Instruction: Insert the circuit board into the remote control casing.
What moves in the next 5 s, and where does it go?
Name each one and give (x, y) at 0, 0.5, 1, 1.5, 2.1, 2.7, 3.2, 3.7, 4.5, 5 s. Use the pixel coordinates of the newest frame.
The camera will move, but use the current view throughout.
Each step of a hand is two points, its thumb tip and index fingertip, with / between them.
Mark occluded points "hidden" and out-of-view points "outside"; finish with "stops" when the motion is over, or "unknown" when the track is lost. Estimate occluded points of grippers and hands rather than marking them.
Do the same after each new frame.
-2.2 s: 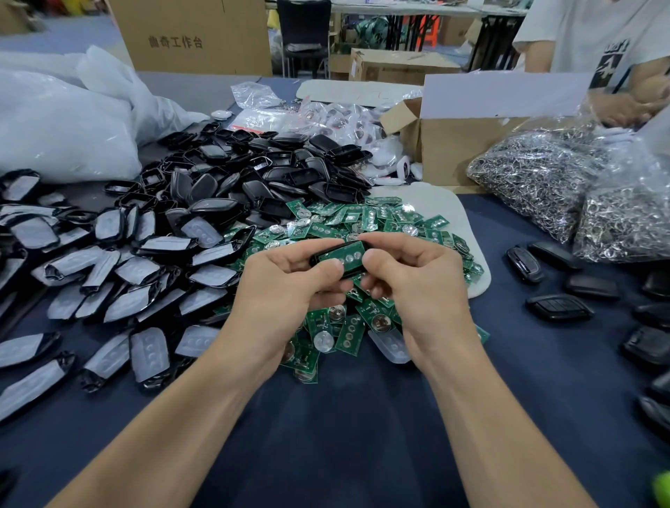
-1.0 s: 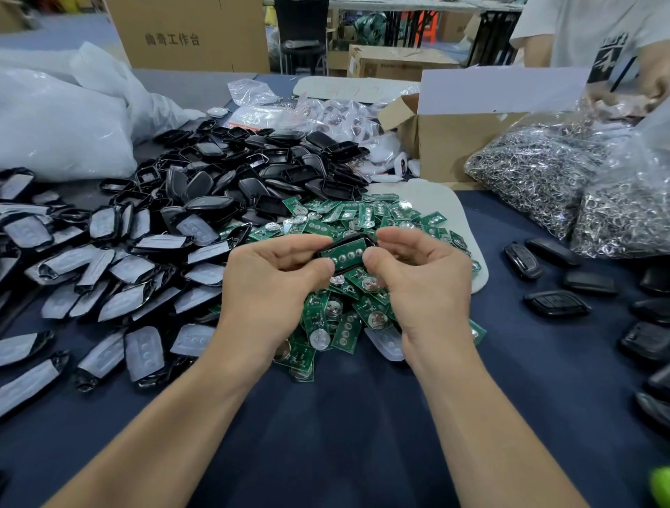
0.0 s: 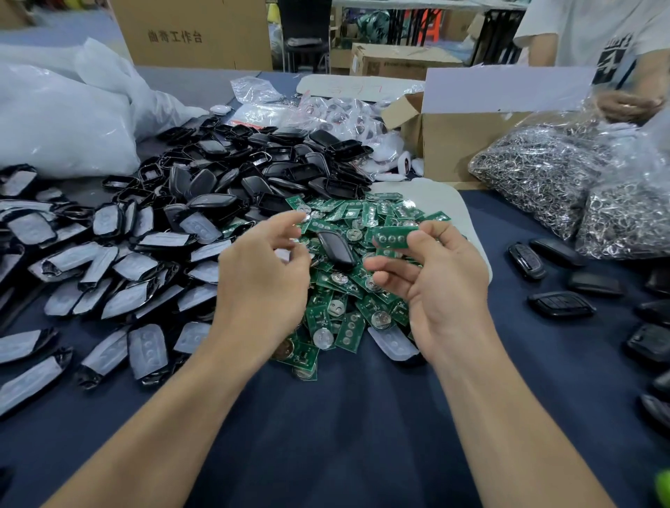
green circuit board: (394, 238) (386, 241) (370, 241) (355, 244) (357, 248) (362, 258) (356, 262) (341, 267) (214, 219) (197, 214)
black remote casing half: (336, 248) (338, 246) (361, 228) (339, 247) (346, 239) (354, 244) (348, 253) (332, 249) (202, 208) (185, 206)
left hand: (300, 244)/(311, 215) (344, 246)/(339, 244) (343, 255)/(357, 232) (329, 239)/(333, 232) (345, 246)/(338, 237) (354, 253)/(346, 238) (349, 249)/(340, 241) (341, 245)/(338, 241) (198, 195)/(216, 205) (180, 195)/(198, 207)
right hand: (410, 240)/(415, 237) (372, 251)/(381, 235) (357, 256)/(368, 243) (361, 245)/(373, 239) (363, 251)/(370, 255) (364, 262)/(373, 265) (354, 260)/(365, 268) (342, 277)/(343, 268) (267, 267)/(253, 255) (291, 275)/(266, 252)

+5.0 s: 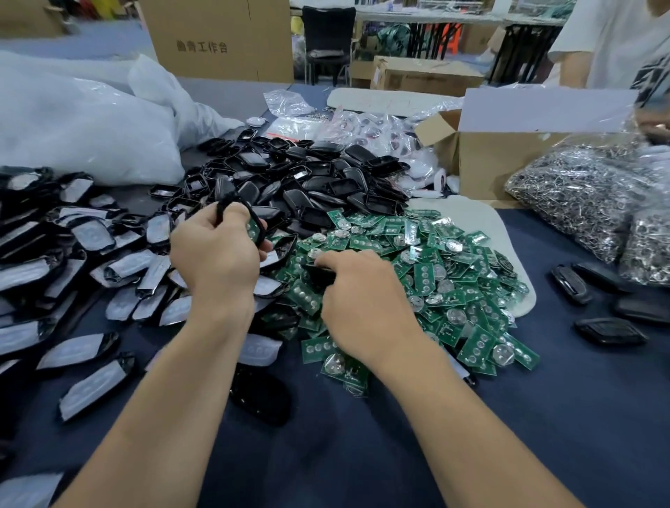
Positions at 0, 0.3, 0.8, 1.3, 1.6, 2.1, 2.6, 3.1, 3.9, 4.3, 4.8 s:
green circuit board: (251, 227) (309, 249) (366, 284) (366, 267) (353, 257) (361, 261) (375, 259) (374, 270) (394, 272) (393, 260) (396, 261)
black remote casing half: (241, 220) (301, 240) (367, 276) (368, 266) (356, 255) (363, 259) (373, 261) (373, 270) (393, 272) (391, 262) (394, 266)
black remote cover with gray button pad: (319, 274) (382, 261) (414, 274) (406, 276) (401, 264) (401, 273) (428, 260) (408, 266) (416, 257) stops
left hand: (236, 209)/(253, 221) (298, 225)/(315, 234) (371, 262)/(393, 258) (411, 284)/(401, 275) (399, 276)/(384, 280) (417, 285)/(387, 284) (365, 272)/(382, 242) (377, 256)/(402, 244) (389, 305)/(408, 270) (388, 273)/(397, 259) (396, 273)/(404, 265)
right hand: (339, 290)/(313, 266) (381, 272)/(375, 259) (406, 285)/(417, 270) (399, 286)/(405, 274) (400, 279)/(407, 273) (401, 279)/(403, 269) (428, 263)/(430, 254) (410, 272)/(408, 264) (415, 268)/(408, 257) (420, 273)/(405, 266) (414, 272)/(409, 267)

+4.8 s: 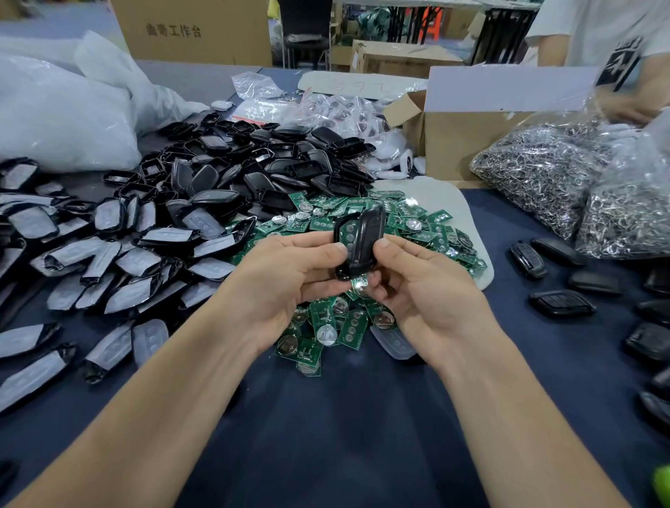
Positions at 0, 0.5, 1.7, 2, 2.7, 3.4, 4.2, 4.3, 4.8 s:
green circuit board: (349, 239) hidden hidden hidden hidden hidden (305, 242) (300, 252) hidden
black remote casing half: (347, 244) (348, 247) (352, 249) (353, 247) (346, 250) (345, 249) (302, 245) (298, 254) (309, 246)
black remote cover with gray button pad: (367, 238) (360, 242) (360, 246) (361, 244) (353, 249) (354, 247) (363, 258) (369, 259) (353, 268)
left hand: (348, 251)/(358, 244) (341, 243)/(355, 243) (353, 258)/(362, 245) (354, 257)/(366, 242) (348, 242)/(345, 222) (341, 240)/(351, 228) (302, 205)/(344, 229) (318, 224)/(341, 228) (342, 244)/(344, 244)
right hand: (368, 250)/(362, 245) (363, 249)/(363, 245) (361, 249)/(373, 252) (360, 251)/(373, 250) (355, 256)/(359, 241) (341, 268)/(348, 235) (361, 262)/(349, 254) (363, 264)/(353, 255) (346, 270)/(333, 271)

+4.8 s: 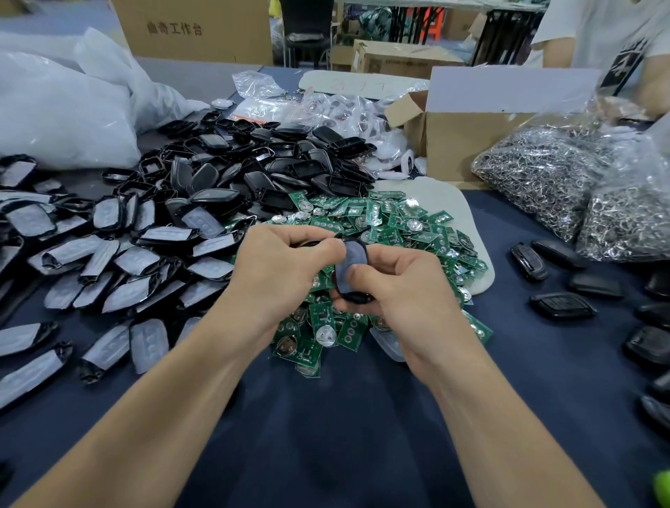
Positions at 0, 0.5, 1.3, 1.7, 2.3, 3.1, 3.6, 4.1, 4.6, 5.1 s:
black remote casing half: (309, 246) (312, 247) (304, 234) (296, 237) (299, 271) (312, 249) (312, 241) (307, 276) (307, 241) (302, 228)
black remote cover with gray button pad: (353, 269) (352, 272) (349, 253) (351, 241) (363, 241) (366, 254) (362, 251) (359, 257) (357, 264) (359, 257)
left hand: (342, 245)/(344, 245) (348, 248)/(342, 249) (347, 238)/(344, 231) (345, 253)/(343, 224) (340, 238)/(349, 247) (354, 263)/(351, 257) (345, 250)/(346, 243) (340, 256)/(342, 260) (348, 245)/(346, 254) (345, 231)/(346, 220)
right hand: (346, 271)/(333, 272) (343, 268)/(329, 272) (339, 262)/(334, 243) (378, 244)/(373, 214) (376, 256)/(370, 211) (370, 258)/(377, 241) (365, 256)/(372, 249) (362, 262)/(372, 252) (345, 281)/(356, 255) (361, 260)/(340, 238)

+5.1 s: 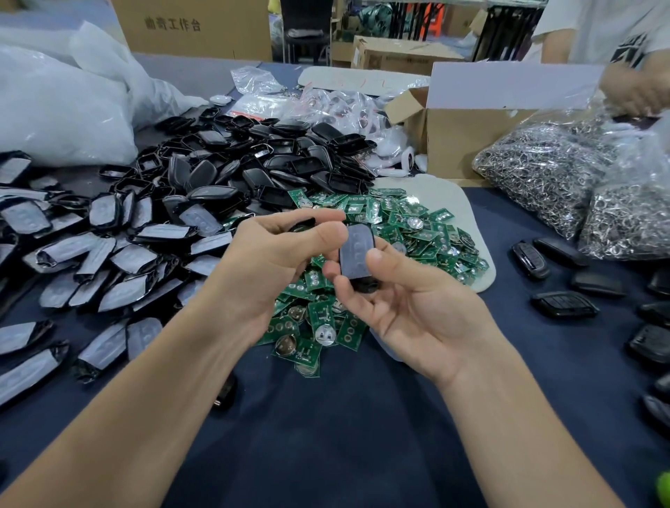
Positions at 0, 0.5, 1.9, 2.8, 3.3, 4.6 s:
green circuit board: hidden hidden hidden (305, 239) (330, 247) (340, 235)
black remote casing half: (301, 226) (302, 236) (309, 235) (304, 238) (328, 248) (339, 237)
black remote cover with gray button pad: (359, 256) (353, 265) (352, 265) (366, 252) (363, 252) (372, 245)
left hand: (344, 229)/(346, 218) (346, 251)/(339, 243) (341, 247)/(341, 260) (307, 217)/(303, 220) (316, 241)/(341, 230) (322, 249)/(338, 242)
right hand: (361, 258)/(340, 236) (351, 260)/(346, 262) (358, 253)/(330, 258) (373, 258)/(352, 229) (363, 254)/(354, 238) (377, 246)/(365, 234)

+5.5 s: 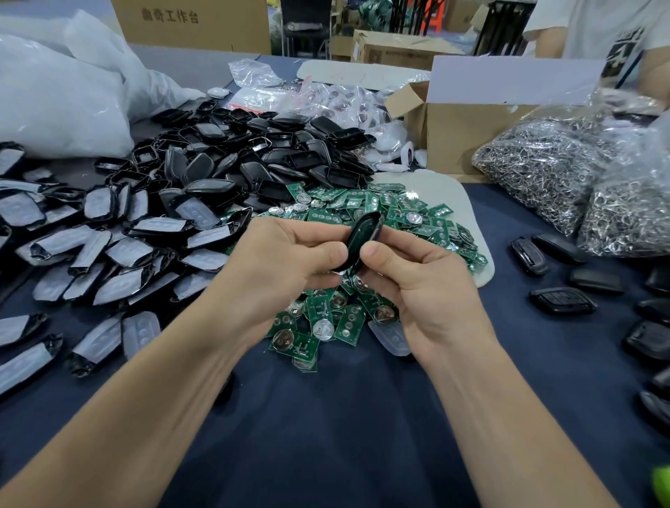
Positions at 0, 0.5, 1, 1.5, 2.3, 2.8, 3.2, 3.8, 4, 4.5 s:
black remote casing half: (358, 241) (363, 238) (366, 239) (360, 256) (361, 249) (350, 242) (351, 244) (347, 252) (344, 252) (350, 262)
black remote cover with gray button pad: (367, 240) (372, 238) (373, 239) (367, 256) (367, 251) (358, 242) (358, 244) (354, 252) (351, 252) (357, 262)
left hand: (342, 251)/(356, 234) (351, 254)/(359, 237) (360, 278)/(364, 243) (342, 284)/(364, 252) (354, 244)/(369, 222) (349, 248)/(347, 235) (356, 270)/(353, 224) (359, 281)/(351, 237) (361, 288)/(349, 238) (337, 239)/(349, 238)
right hand: (367, 250)/(362, 228) (352, 251)/(364, 234) (353, 254)/(365, 236) (370, 245)/(369, 234) (378, 239)/(380, 234) (344, 270)/(350, 222) (351, 285)/(352, 227) (344, 292)/(348, 245) (342, 291)/(340, 239) (350, 282)/(346, 210)

